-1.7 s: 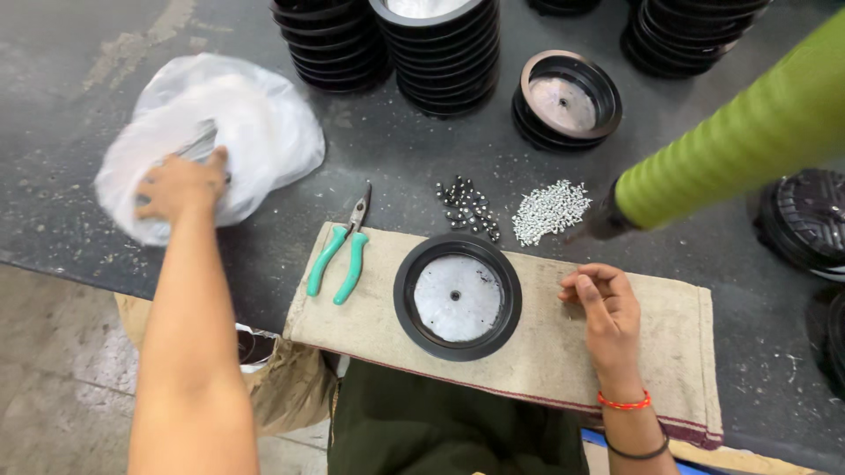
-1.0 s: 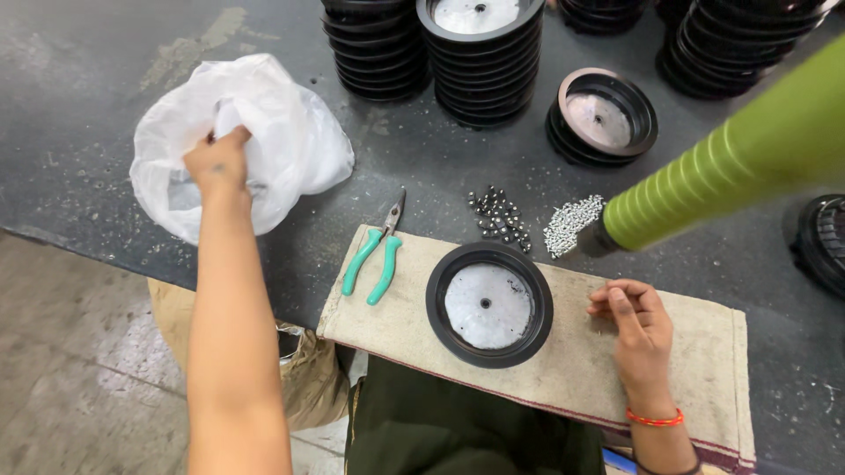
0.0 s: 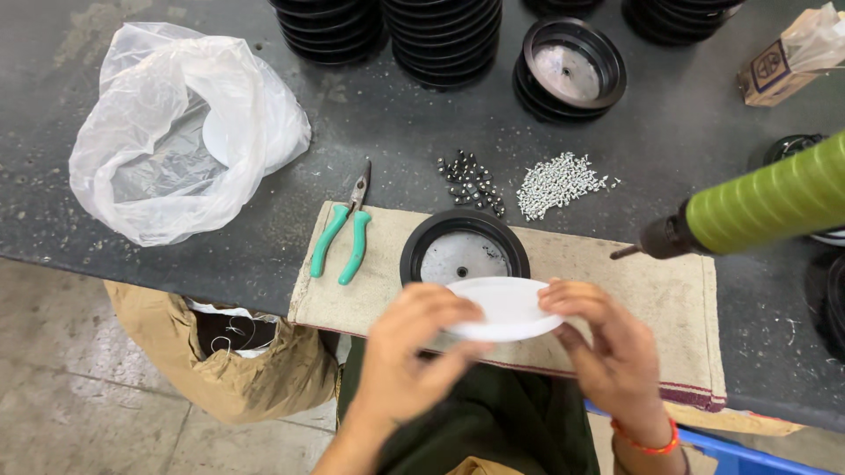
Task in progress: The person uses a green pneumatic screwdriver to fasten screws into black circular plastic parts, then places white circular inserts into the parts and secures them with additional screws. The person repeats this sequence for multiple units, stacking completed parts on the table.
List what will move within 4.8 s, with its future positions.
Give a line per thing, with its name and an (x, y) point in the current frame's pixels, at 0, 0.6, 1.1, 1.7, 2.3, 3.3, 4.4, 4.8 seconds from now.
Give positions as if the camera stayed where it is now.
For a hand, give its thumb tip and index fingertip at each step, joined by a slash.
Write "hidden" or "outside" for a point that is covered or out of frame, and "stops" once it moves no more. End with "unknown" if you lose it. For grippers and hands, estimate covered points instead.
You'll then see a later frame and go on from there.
black circular plastic housing: (463, 253) (524, 293) (543, 310) (531, 341) (524, 350) (535, 342) (515, 333) (529, 331)
white circular insert: (503, 309) (537, 325) (553, 338) hidden hidden hidden hidden hidden
green pneumatic screwdriver: (766, 205) (766, 205) (766, 205) (766, 205) (766, 205) (766, 205) (766, 205) (687, 100)
small silver screw: hidden hidden hidden hidden hidden (570, 292) (533, 345) (526, 337)
left hand: (469, 333)/(463, 303) (513, 329)/(511, 283) (533, 376)/(533, 296) (487, 371)/(525, 327) (514, 386)/(507, 325) (523, 379)/(512, 321) (522, 365)/(503, 311) (512, 354)/(502, 302)
right hand: (552, 327)/(552, 306) (559, 326)/(567, 304) (546, 336)/(592, 306) (525, 345)/(580, 297) (528, 362)/(539, 316) (575, 287)/(575, 284) (547, 350)/(544, 337) (748, 101)/(765, 90)

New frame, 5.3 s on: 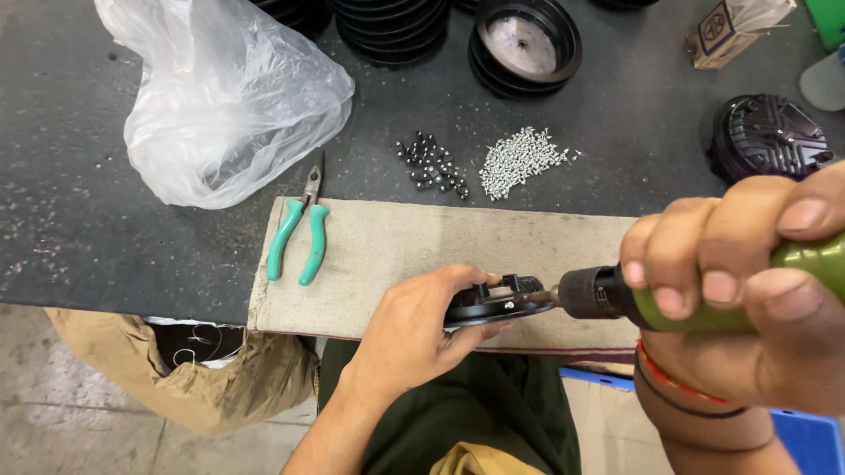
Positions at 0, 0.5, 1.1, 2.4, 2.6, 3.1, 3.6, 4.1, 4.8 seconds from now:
black circular plastic housing: (496, 302) (495, 303) (499, 306) (473, 334) (468, 338) (475, 330) (469, 335) (454, 332) (456, 316)
green pneumatic screwdriver: (739, 284) (732, 288) (740, 228) (663, 53) stops
left hand: (488, 324)/(478, 273) (487, 323)/(480, 273) (495, 321)/(488, 275) (476, 362)/(468, 310) (474, 363)/(457, 317) (473, 354)/(453, 308) (468, 360)/(447, 316) (476, 351)/(461, 304) (471, 332)/(466, 284)
right hand: (783, 284)/(780, 253) (756, 297)/(764, 257) (680, 244)/(703, 196) (485, 340)/(484, 305) (478, 347)/(480, 309) (526, 188)/(526, 180) (538, 245)/(538, 235) (491, 349)/(489, 339) (516, 323)/(502, 317)

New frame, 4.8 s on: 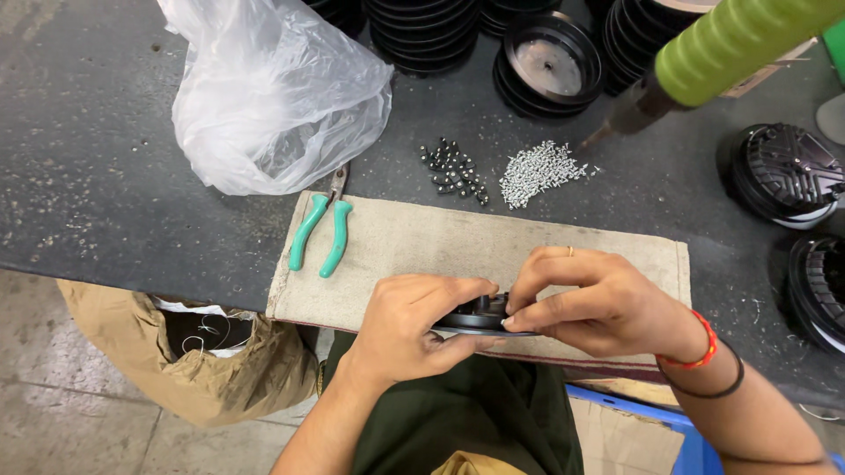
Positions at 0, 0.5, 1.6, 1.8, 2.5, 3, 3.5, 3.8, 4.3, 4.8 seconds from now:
black circular plastic housing: (478, 317) (491, 315) (499, 307) (497, 300) (571, 290) (827, 149) (825, 156) stops
white circular insert: hidden hidden hidden hidden (569, 288) (828, 144) (826, 152) stops
green pneumatic screwdriver: (726, 46) (763, 167) (753, 284) (761, 228) (782, 115) stops
small silver screw: (504, 322) (501, 319) (515, 313) (511, 302) hidden hidden hidden hidden hidden hidden
left hand: (485, 337)/(484, 289) (488, 337)/(481, 285) (502, 326)/(501, 279) (499, 322)/(494, 270) (441, 298)/(436, 258) (449, 291)/(445, 265) (460, 292)/(455, 267) (465, 292)/(461, 273) (408, 318)/(373, 290) (388, 302)/(376, 306)
right hand: (532, 330)/(521, 323) (727, 174)/(751, 129) (665, 283)/(711, 236) (668, 257)/(687, 212) (611, 307)/(616, 306) outside/(829, 150) (792, 190)/(783, 186) (583, 259)/(590, 243) (535, 357)/(542, 358) (538, 342)/(541, 347)

